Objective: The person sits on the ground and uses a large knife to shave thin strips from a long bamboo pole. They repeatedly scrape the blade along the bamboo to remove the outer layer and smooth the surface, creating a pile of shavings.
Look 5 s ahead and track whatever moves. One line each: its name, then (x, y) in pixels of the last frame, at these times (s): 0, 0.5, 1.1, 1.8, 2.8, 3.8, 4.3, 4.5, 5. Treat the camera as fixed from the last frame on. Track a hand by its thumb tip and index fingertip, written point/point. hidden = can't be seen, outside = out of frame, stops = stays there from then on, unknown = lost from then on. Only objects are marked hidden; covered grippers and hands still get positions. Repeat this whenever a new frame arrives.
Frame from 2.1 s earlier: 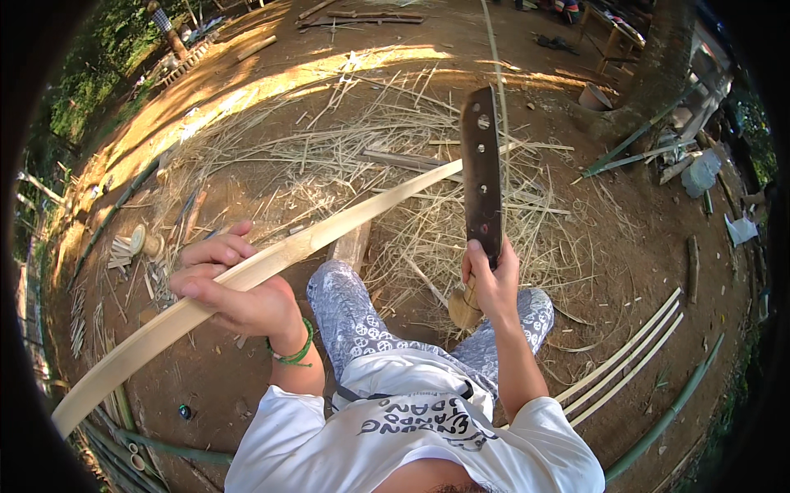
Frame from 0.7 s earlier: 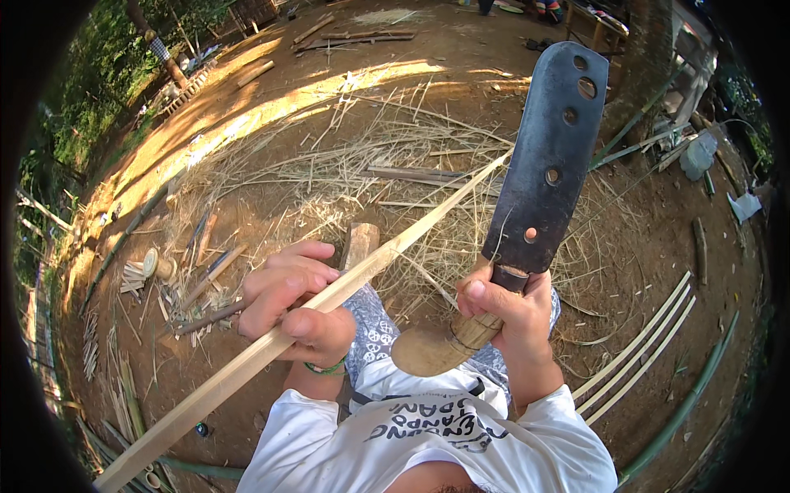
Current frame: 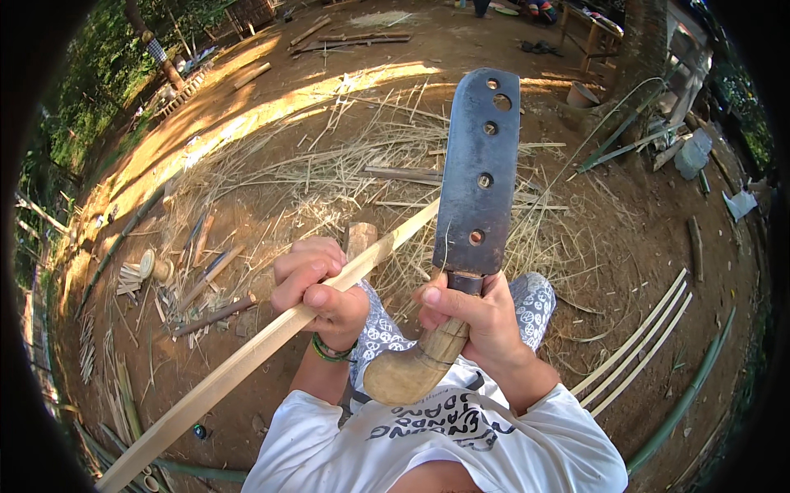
long bamboo strip: (336, 283) (338, 256) (365, 254) (354, 267) (338, 260) (337, 265) (351, 273) (343, 270) (331, 264)
large knife with wooden handle: (475, 203) (516, 156) (372, 261) (447, 215) (443, 204) (435, 223) (477, 218) (499, 214) (443, 221)
left hand: (316, 302)/(320, 272) (286, 270)/(313, 273) (229, 309)/(278, 322) (194, 347)/(242, 365) (114, 366)/(154, 379) (100, 424)/(143, 406) (117, 450)/(144, 422) (106, 422)/(141, 412) (107, 382)/(136, 390)
right hand: (427, 294)/(436, 292) (483, 214)/(483, 218) (425, 296)/(421, 260) (460, 261)/(465, 242) (460, 245)/(463, 236) (459, 258)/(460, 244) (493, 243)/(498, 238) (493, 242)/(501, 235) (458, 250)/(463, 235)

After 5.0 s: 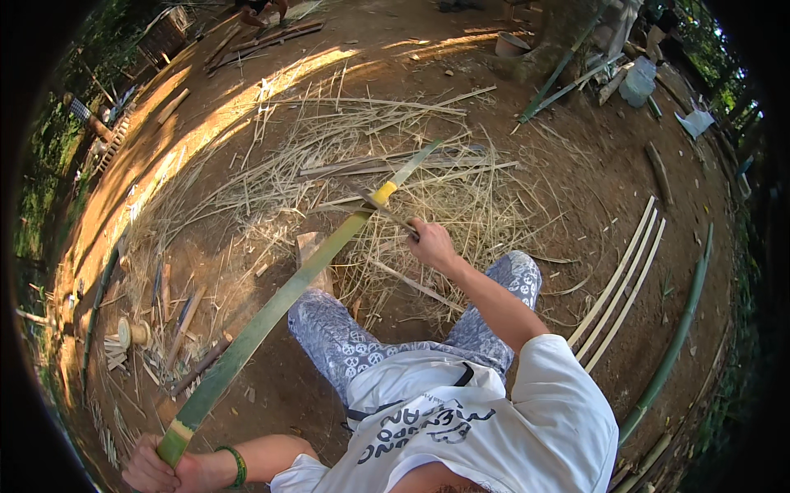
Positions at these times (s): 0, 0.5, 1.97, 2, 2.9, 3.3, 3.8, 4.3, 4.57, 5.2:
long bamboo strip: (281, 302) (283, 305) (279, 354) (278, 355) (286, 355) (289, 357) (291, 346) (288, 321) (272, 313) (253, 328)
large knife with wooden handle: (389, 214) (414, 200) (328, 304) (337, 287) (358, 265) (390, 228) (386, 222) (438, 201) (430, 192) (403, 190)
left hand: (133, 489)/(157, 486) (138, 480)/(163, 483) outside outside outside outside outside outside outside/(158, 492) unknown
right hand: (412, 240)/(413, 223) (431, 233)/(432, 225) (401, 329)/(386, 303) (405, 321)/(392, 296) (417, 295)/(406, 278) (436, 252)/(433, 248) (433, 237)/(427, 232) (463, 226)/(471, 222) (426, 227)/(431, 232) (378, 200)/(382, 205)

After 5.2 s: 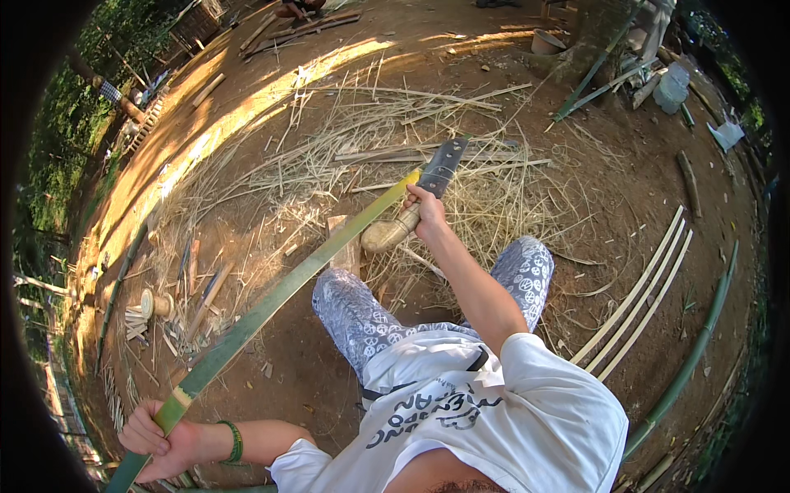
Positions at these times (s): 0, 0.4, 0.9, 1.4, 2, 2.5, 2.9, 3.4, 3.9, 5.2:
long bamboo strip: (278, 296) (304, 298) (295, 283) (294, 280) (328, 297) (330, 284) (332, 282) (334, 275) (342, 255) (377, 272)
large knife with wooden handle: (434, 176) (435, 189) (465, 253) (469, 231) (432, 226) (394, 247) (391, 255) (405, 238) (445, 212) (410, 239)
left hand: (135, 485)/(148, 456) (256, 357)/(254, 308) (207, 346)/(244, 319) (163, 390)/(205, 351) (188, 441)/(241, 390) (186, 439)/(234, 390) (179, 436)/(229, 394) (176, 431)/(225, 385) (158, 406)/(200, 370) (282, 412)/(287, 405)
right hand: (410, 185)/(413, 190) (407, 203)/(410, 206) (448, 281)/(466, 262) (463, 271)/(473, 273) (457, 278)/(463, 271) (443, 287)/(448, 281) (446, 290)/(450, 282) (455, 265)/(459, 263) (468, 242)/(471, 242) (451, 289)/(461, 285)

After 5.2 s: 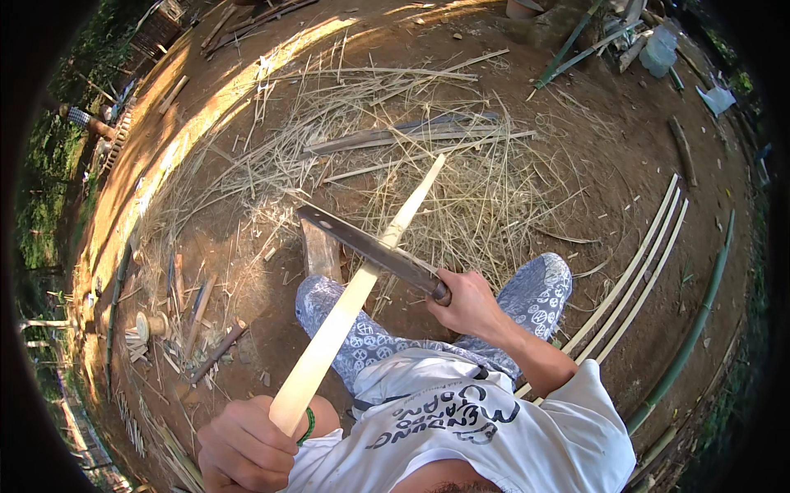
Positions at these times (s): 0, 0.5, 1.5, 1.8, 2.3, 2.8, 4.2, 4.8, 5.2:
long bamboo strip: (331, 338) (324, 358) (341, 331) (343, 318) (320, 303) (275, 344) (279, 315) (275, 321) (289, 348)
large knife with wooden handle: (380, 254) (342, 313) (368, 290) (417, 224) (410, 211) (346, 305) (412, 231) (433, 203) (421, 190)
left hand: outside/(266, 484) outside/(276, 483) outside/(265, 476) outside/(260, 472) (219, 466)/(238, 448) outside outside/(154, 487) outside/(155, 470) (181, 479)/(206, 468)
right hand: (431, 305)/(441, 299) (427, 319)/(433, 307) (437, 311)/(443, 301) (449, 274)/(456, 271) (441, 248)/(451, 248) (408, 334)/(417, 322) (441, 263)/(449, 261) (438, 237)/(444, 242) (389, 220)/(395, 219)

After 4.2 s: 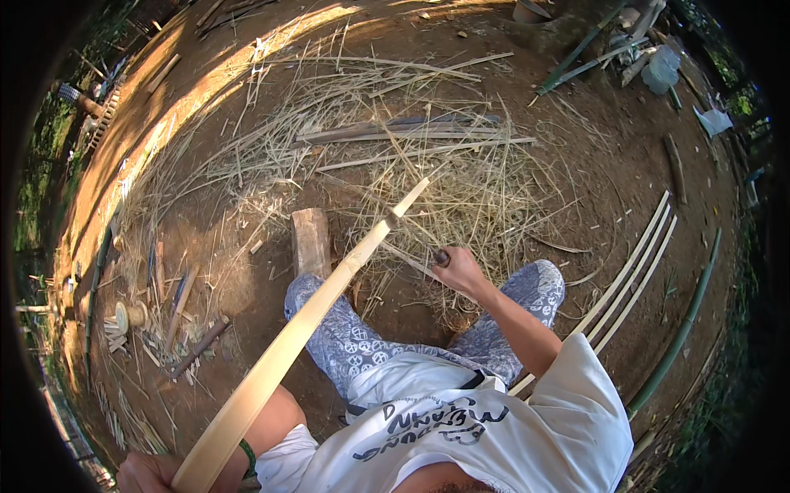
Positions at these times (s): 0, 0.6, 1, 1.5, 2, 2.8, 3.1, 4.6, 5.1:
long bamboo strip: (290, 341) (281, 342) (288, 361) (371, 282) (407, 253) (407, 256) (413, 235) (399, 226) (410, 225)
large knife with wooden handle: (410, 234) (430, 205) (421, 192) (466, 153) (503, 129) (400, 219) (427, 176) (449, 169) (506, 99)
right hand: (439, 269)/(447, 267) (434, 240)/(439, 246) (386, 222)/(392, 221) (417, 202)/(428, 197) (452, 186)/(462, 185) (476, 237)/(481, 228) (486, 225)/(494, 217) (562, 189)/(570, 175) (576, 154)/(583, 147)

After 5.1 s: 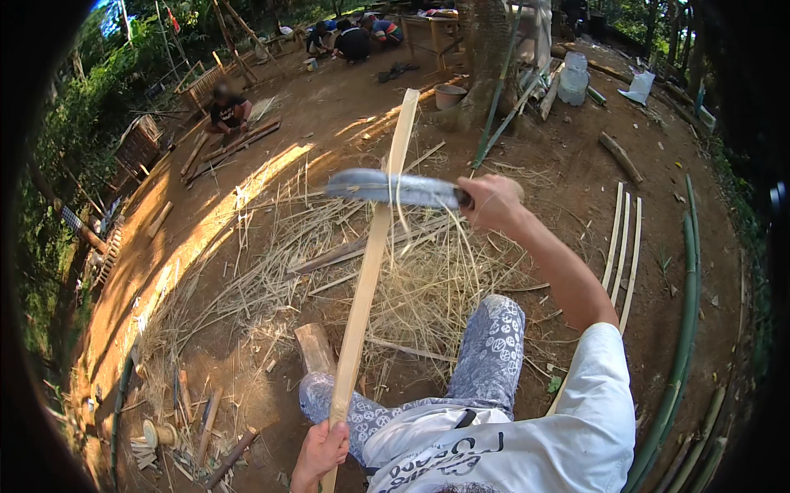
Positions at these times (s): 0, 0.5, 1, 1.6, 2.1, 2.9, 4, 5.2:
long bamboo strip: (364, 298) (374, 328) (360, 313) (377, 332) (393, 331) (374, 324) (370, 306) (384, 324)
large knife with wooden handle: (401, 190) (473, 154) (366, 351) (409, 225) (428, 210) (428, 234) (367, 334) (402, 224)
left hand: (342, 421)/(345, 435) (343, 451)/(345, 463) (358, 395)/(360, 410) (362, 431)/(365, 442) (361, 449)/(361, 456) (359, 390)/(376, 395) (364, 380)/(373, 398) (351, 453)/(360, 469)
right hand: (467, 203)/(470, 195) (508, 165)/(510, 159) (426, 333)/(421, 323) (460, 249)/(459, 242) (476, 231)/(474, 223) (453, 268)/(464, 267) (423, 324)/(423, 314) (460, 220)/(462, 214)

